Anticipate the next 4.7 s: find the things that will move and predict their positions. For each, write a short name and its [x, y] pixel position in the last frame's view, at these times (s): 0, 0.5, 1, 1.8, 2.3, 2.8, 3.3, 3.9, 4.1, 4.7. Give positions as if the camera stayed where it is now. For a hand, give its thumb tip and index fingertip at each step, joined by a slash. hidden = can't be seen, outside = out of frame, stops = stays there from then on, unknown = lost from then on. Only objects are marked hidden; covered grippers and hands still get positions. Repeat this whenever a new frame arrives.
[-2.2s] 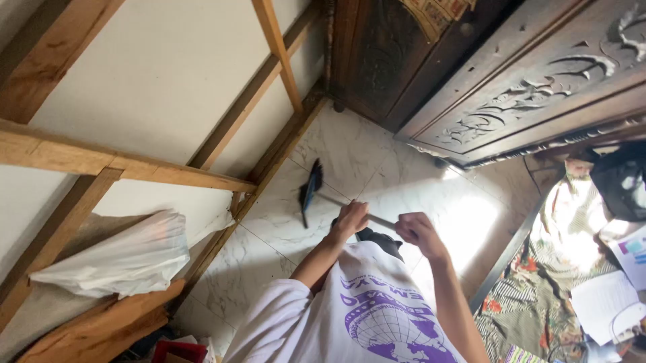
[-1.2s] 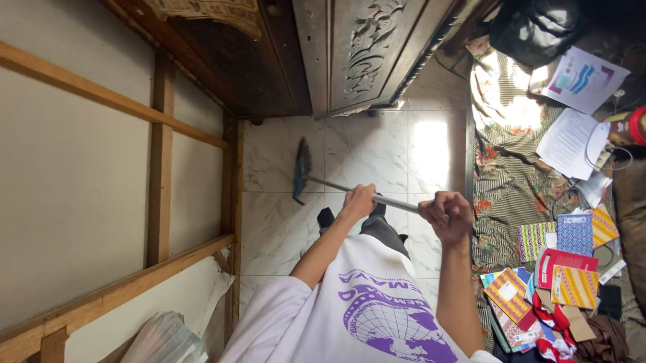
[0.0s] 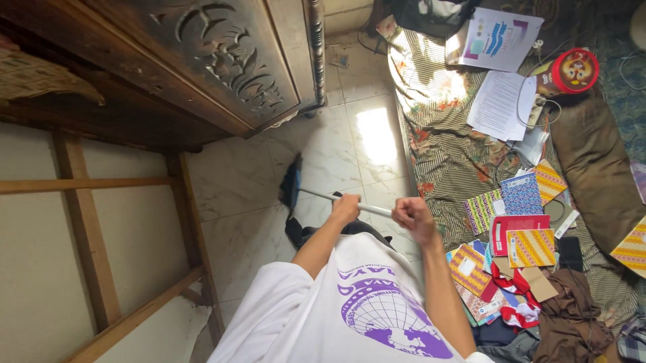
broom with blue head and gray handle: [326, 197] [323, 183] [355, 191] [348, 228] [344, 242] [339, 228] [400, 185] [427, 173] [412, 175] [415, 174]
left hand: [355, 207]/[357, 205] [350, 198]/[351, 194] [386, 206]/[385, 203] [376, 235]/[373, 231] [366, 243]/[370, 238] [369, 227]/[373, 222] [427, 194]/[429, 189] [442, 182]/[445, 178] [436, 181]/[438, 177] [438, 179]/[437, 174]
right hand: [414, 200]/[410, 220] [426, 194]/[416, 216] [514, 214]/[477, 228] [489, 252]/[464, 258] [415, 249]/[413, 257] [428, 214]/[420, 228] [514, 179]/[507, 198] [536, 172]/[520, 192] [547, 162]/[531, 185] [523, 169]/[518, 185]

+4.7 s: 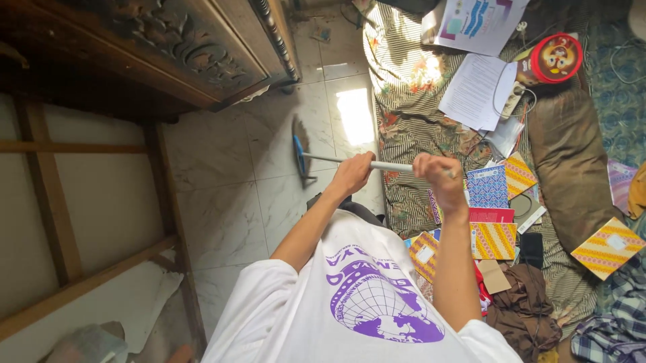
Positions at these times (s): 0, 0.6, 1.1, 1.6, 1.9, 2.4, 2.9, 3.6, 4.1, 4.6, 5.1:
broom with blue head and gray handle: [337, 160] [302, 171] [263, 177] [268, 147] [261, 164] [282, 136] [322, 126] [357, 120] [336, 138] [351, 115] [330, 131]
left hand: [371, 167]/[369, 162] [329, 178]/[333, 171] [296, 181]/[298, 170] [308, 145]/[307, 140] [302, 166]/[301, 161] [330, 140]/[325, 143] [356, 141]/[355, 140] [388, 134]/[383, 138] [367, 147]/[362, 151] [381, 123]/[374, 128] [358, 129]/[353, 135]
right hand: [425, 163]/[423, 179] [360, 168]/[357, 180] [330, 159]/[327, 170] [339, 114]/[348, 136] [327, 137]/[331, 155] [364, 102]/[365, 123] [389, 117]/[384, 127] [425, 121]/[427, 132] [417, 124]/[417, 140] [436, 96]/[433, 110] [380, 110]/[383, 123]

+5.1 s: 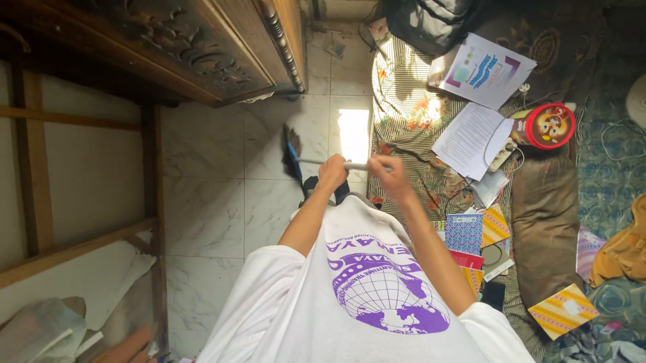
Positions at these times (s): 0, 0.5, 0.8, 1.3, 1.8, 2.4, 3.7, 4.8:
broom with blue head and gray handle: [321, 163] [282, 194] [295, 173] [262, 197] [238, 152] [214, 172] [234, 185] [277, 122]
left hand: [350, 162]/[345, 165] [317, 183]/[313, 180] [327, 160]/[321, 170] [300, 184]/[296, 183] [281, 140]/[281, 141] [262, 157]/[260, 160] [277, 168]/[279, 167] [323, 134]/[323, 130]
right hand: [370, 161]/[371, 173] [341, 164]/[342, 177] [327, 163]/[335, 172] [307, 160]/[314, 175] [289, 112]/[305, 130] [241, 141]/[253, 151] [273, 139]/[280, 153] [357, 112]/[361, 135]

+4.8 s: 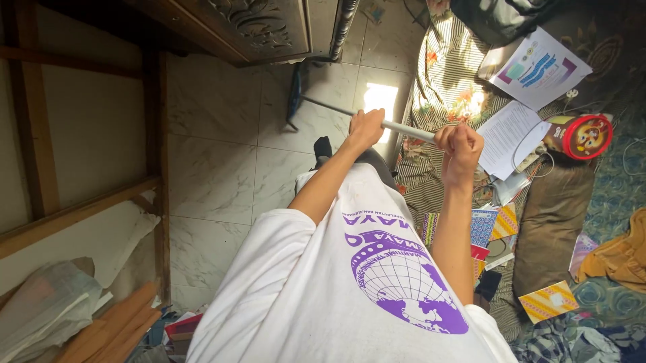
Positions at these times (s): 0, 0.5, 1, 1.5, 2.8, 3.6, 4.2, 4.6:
broom with blue head and gray handle: [341, 111] [328, 122] [338, 121] [410, 117] [472, 99] [471, 115] [407, 132] [375, 138]
left hand: [380, 125]/[379, 121] [352, 137]/[354, 135] [359, 143]/[359, 141] [424, 151]/[425, 149] [459, 133]/[460, 132] [473, 146]/[470, 144] [423, 148]/[424, 146] [411, 143]/[400, 142]
right hand: [458, 126]/[452, 150] [403, 138]/[397, 151] [428, 144]/[418, 157] [519, 177]/[503, 194] [574, 148]/[557, 169] [609, 155]/[590, 179] [504, 144]/[497, 164] [516, 122]/[507, 145]

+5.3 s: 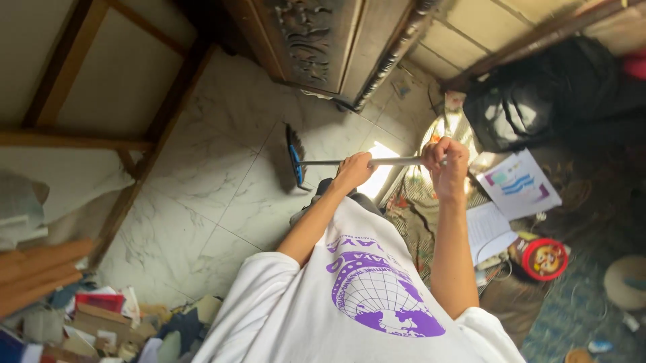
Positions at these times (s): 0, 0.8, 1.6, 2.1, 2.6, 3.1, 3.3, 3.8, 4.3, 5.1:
broom with blue head and gray handle: [331, 162] [296, 168] [224, 197] [210, 217] [195, 211] [168, 158] [181, 175] [163, 140] [147, 174] [135, 149]
left hand: [376, 164]/[369, 165] [329, 152]/[325, 153] [268, 165]/[264, 167] [252, 191]/[247, 190] [234, 177]/[231, 180] [217, 132]/[210, 133] [220, 153]/[214, 151] [207, 122]/[200, 122] [192, 154]/[190, 152] [178, 128]/[175, 129]
right hand: [459, 156]/[439, 163] [353, 138]/[360, 146] [251, 124]/[271, 140] [219, 175]/[240, 184] [202, 149]/[219, 161] [160, 81]/[184, 97] [186, 114]/[199, 121] [159, 79]/[179, 86] [131, 111]/[155, 116] [128, 92]/[143, 99]

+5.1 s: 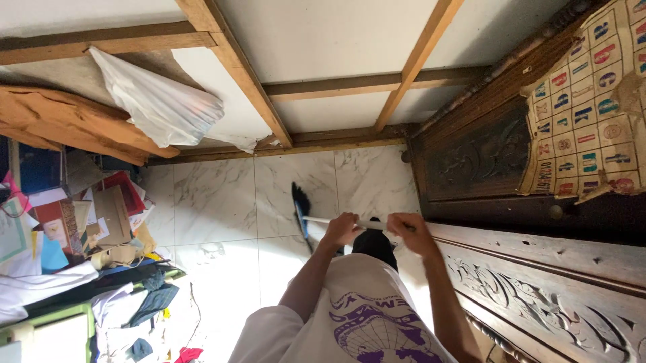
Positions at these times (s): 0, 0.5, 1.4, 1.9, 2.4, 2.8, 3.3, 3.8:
broom with blue head and gray handle: [329, 222] [307, 229] [321, 223] [306, 228] [321, 216] [331, 219] [306, 228] [330, 211]
left hand: [361, 229]/[356, 222] [343, 230]/[338, 225] [348, 230]/[346, 224] [341, 232]/[336, 225] [360, 221]/[357, 214] [360, 229]/[357, 222] [339, 233]/[337, 228] [364, 220]/[363, 215]
right hand: [390, 219]/[393, 232] [379, 212]/[384, 231] [381, 217]/[383, 229] [376, 220]/[382, 237] [416, 207]/[416, 223] [390, 226]/[394, 237] [381, 224]/[383, 240] [400, 213]/[408, 230]

